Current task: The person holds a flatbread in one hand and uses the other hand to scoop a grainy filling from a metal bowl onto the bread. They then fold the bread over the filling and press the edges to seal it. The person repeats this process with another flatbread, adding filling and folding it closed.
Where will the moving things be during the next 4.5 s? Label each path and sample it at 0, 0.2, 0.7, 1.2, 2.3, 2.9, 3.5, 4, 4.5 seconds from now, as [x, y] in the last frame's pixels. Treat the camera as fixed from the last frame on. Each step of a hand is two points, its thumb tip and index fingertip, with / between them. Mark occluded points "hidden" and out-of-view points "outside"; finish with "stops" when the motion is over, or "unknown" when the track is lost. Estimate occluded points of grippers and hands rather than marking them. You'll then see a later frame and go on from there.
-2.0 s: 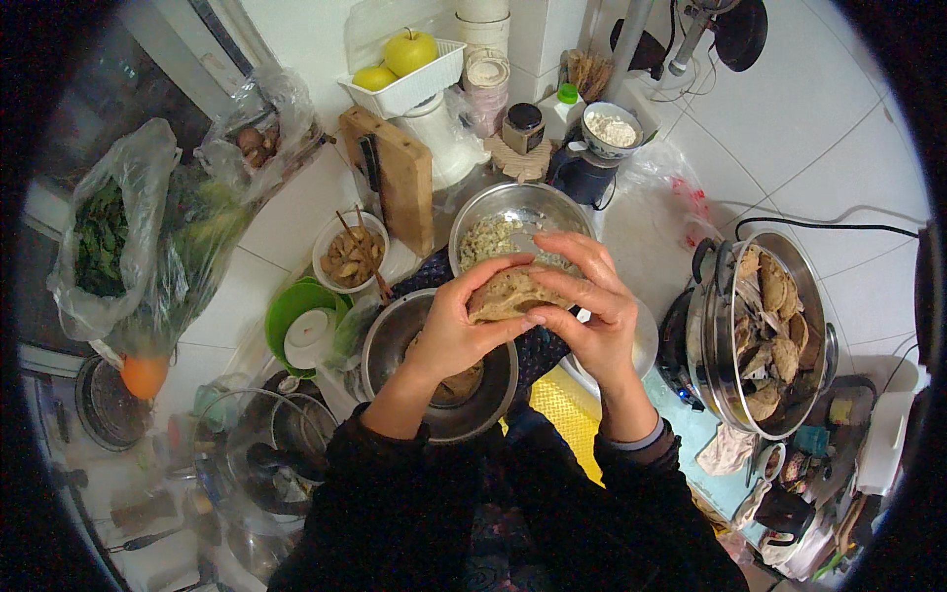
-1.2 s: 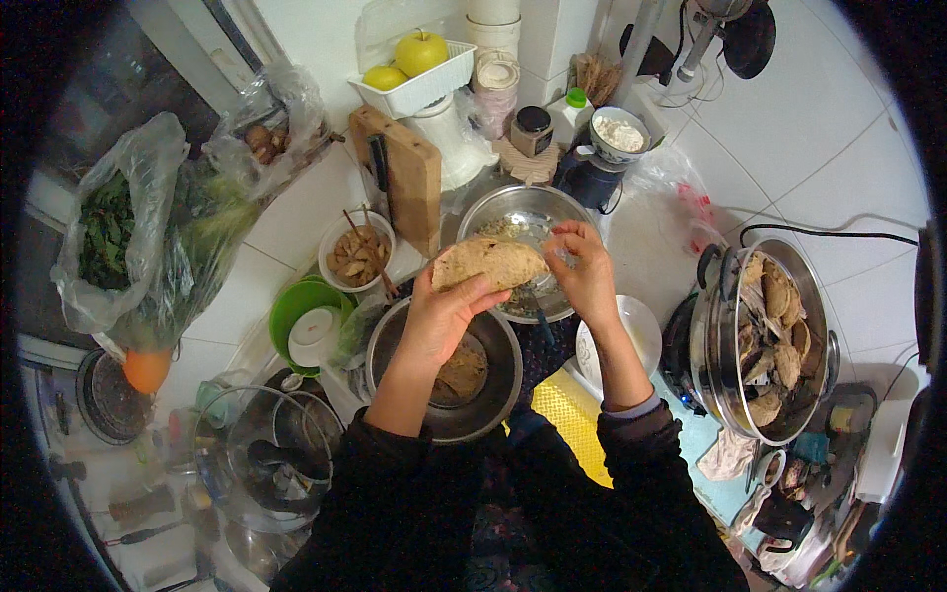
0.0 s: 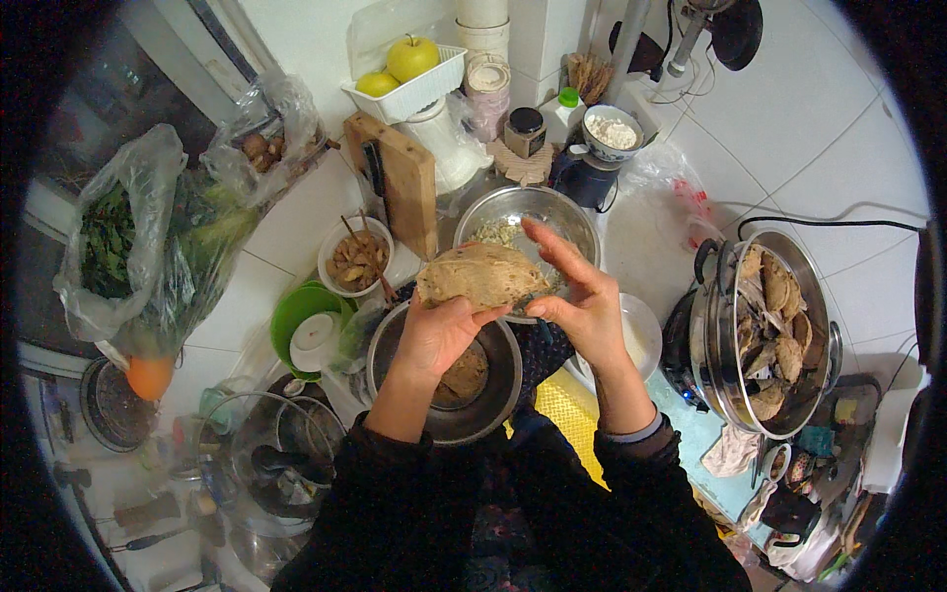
brown stuffed flatbread dough: [481, 277] [488, 279] [490, 286] [399, 290] [341, 388] [355, 400] [389, 353] [385, 353] [374, 364]
left hand: [463, 302]/[470, 244] [473, 306]/[474, 244] [494, 310]/[485, 251] [370, 318]/[382, 261] [307, 405]/[328, 356] [327, 421]/[339, 357] [350, 368]/[371, 331] [358, 357]/[372, 332] [344, 371]/[359, 340]
right hand: [521, 315]/[533, 228] [523, 303]/[528, 252] [522, 293]/[533, 246] [506, 307]/[518, 254] [427, 345]/[419, 321] [407, 401]/[398, 372] [434, 345]/[436, 339] [457, 363]/[456, 352] [456, 358]/[454, 347]

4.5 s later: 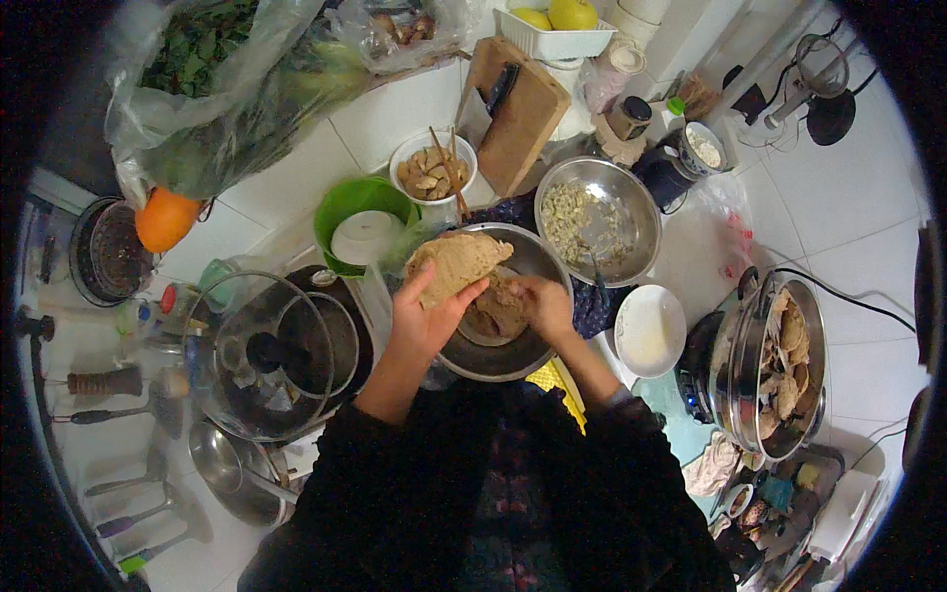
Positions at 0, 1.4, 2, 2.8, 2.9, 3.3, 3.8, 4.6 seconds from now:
brown stuffed flatbread dough: [457, 263] [491, 279] [472, 271] [426, 270] [427, 270] [458, 270] [472, 275] [475, 283]
left hand: [424, 260]/[447, 235] [463, 289]/[484, 239] [435, 276]/[455, 233] [386, 271]/[406, 246] [387, 272]/[406, 247] [421, 271]/[439, 233] [436, 284]/[455, 234] [450, 306]/[464, 240]
right hand: [513, 292]/[512, 282] [546, 276]/[557, 252] [542, 270]/[562, 206] [504, 302]/[506, 293] [506, 292]/[507, 284] [514, 282]/[521, 244] [513, 287]/[512, 241] [521, 312]/[517, 253]

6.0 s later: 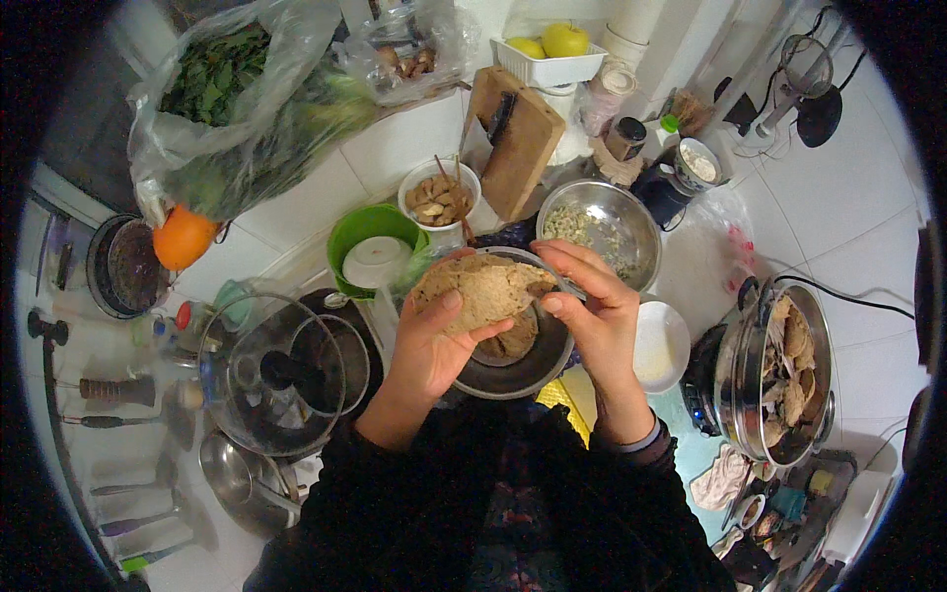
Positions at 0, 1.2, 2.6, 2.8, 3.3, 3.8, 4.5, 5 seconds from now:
brown stuffed flatbread dough: [481, 290] [495, 307] [456, 280] [457, 280] [467, 287] [472, 298] [475, 308] [479, 321]
left hand: [451, 296]/[468, 251] [516, 339]/[505, 273] [414, 289]/[440, 266] [443, 298]/[445, 263] [477, 310]/[453, 257] [499, 330]/[465, 263] [506, 339]/[473, 269] [504, 353]/[471, 284]
right hand: [537, 301]/[542, 251] [525, 346]/[531, 281] [530, 321]/[534, 318] [528, 319]/[532, 316] [560, 280]/[559, 272] [508, 309]/[518, 275] [511, 324]/[518, 280] [495, 342]/[505, 288]

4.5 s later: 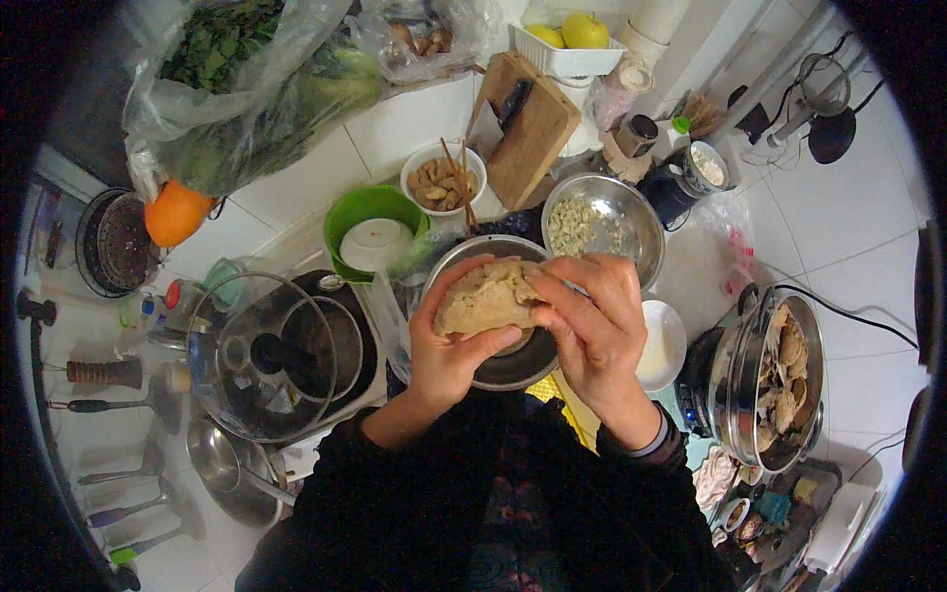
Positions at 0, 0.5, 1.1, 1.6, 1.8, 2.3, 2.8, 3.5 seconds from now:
brown stuffed flatbread dough: [490, 299] [494, 314] [492, 318] [495, 319] [504, 327] [516, 350] [515, 327] [579, 349]
left hand: [519, 333]/[487, 258] [516, 348]/[485, 273] [514, 355]/[491, 285] [517, 351]/[498, 279] [521, 357]/[502, 271] [526, 367]/[532, 315] [521, 365]/[521, 276] [571, 321]/[586, 294]
right hand: [528, 319]/[540, 273] [510, 337]/[525, 281] [508, 360]/[512, 298] [505, 358]/[505, 292] [508, 373]/[531, 267] [514, 391]/[529, 284] [515, 368]/[538, 273] [584, 350]/[587, 326]

